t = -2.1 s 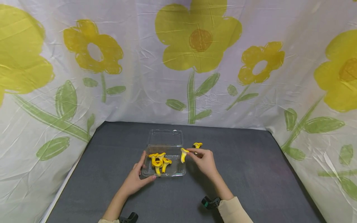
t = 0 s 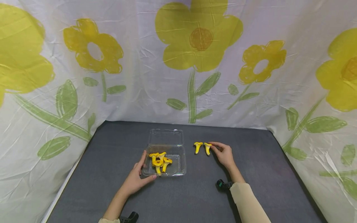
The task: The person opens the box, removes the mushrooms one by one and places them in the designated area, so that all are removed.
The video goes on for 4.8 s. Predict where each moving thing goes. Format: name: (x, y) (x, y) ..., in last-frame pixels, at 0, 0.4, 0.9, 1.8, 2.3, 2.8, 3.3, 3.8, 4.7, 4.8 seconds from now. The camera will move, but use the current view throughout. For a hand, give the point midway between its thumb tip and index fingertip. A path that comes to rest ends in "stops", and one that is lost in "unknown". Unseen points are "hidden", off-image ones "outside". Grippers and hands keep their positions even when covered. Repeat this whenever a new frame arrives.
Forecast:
right hand: (206, 144) (206, 144) (205, 145) (206, 146) (200, 145) (188, 146) (176, 148) (167, 152) (164, 159) (164, 160)

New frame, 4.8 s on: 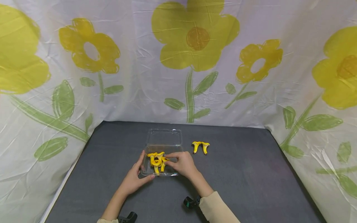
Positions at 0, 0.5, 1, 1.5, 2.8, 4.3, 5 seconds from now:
yellow chanterelle mushroom: (163, 164) (164, 164) (164, 163) (165, 163) (172, 154) (214, 147) (214, 147)
right hand: (162, 159) (161, 160) (162, 160) (163, 159) (171, 151) (214, 145) (213, 145)

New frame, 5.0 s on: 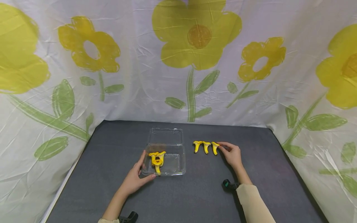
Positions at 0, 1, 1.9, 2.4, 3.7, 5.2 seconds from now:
right hand: (214, 145) (214, 145) (215, 143) (201, 142) (160, 154) (162, 151)

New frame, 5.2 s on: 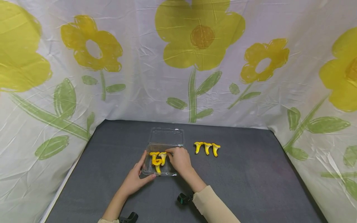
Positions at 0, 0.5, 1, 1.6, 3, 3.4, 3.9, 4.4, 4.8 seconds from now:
yellow chanterelle mushroom: (163, 158) (165, 155) (168, 153) (182, 149) (199, 159) stops
right hand: (163, 152) (164, 150) (169, 148) (183, 145) (199, 155) (198, 156) (199, 156) (201, 152) (196, 147)

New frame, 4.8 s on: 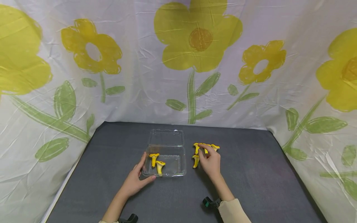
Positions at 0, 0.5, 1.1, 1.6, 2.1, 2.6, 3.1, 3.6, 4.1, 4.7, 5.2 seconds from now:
yellow chanterelle mushroom: (160, 167) (160, 167) (160, 167) (160, 167) (158, 167) (160, 166) (161, 165) (161, 161) (165, 158) (191, 152) (206, 154)
right hand: (195, 147) (176, 145) (161, 151) (159, 158) (159, 161) (158, 162) (159, 160) (159, 157) (164, 155) (189, 150) (204, 152)

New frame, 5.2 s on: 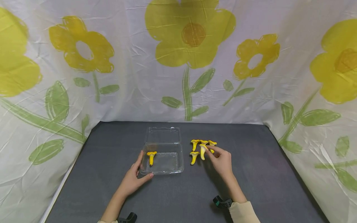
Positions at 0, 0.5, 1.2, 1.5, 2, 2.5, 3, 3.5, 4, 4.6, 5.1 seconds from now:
yellow chanterelle mushroom: (202, 151) (205, 156) stops
right hand: (201, 148) (204, 153) (202, 156) (203, 156) (202, 156) (203, 154) (200, 144) (180, 142) (166, 143) (152, 147) (150, 152)

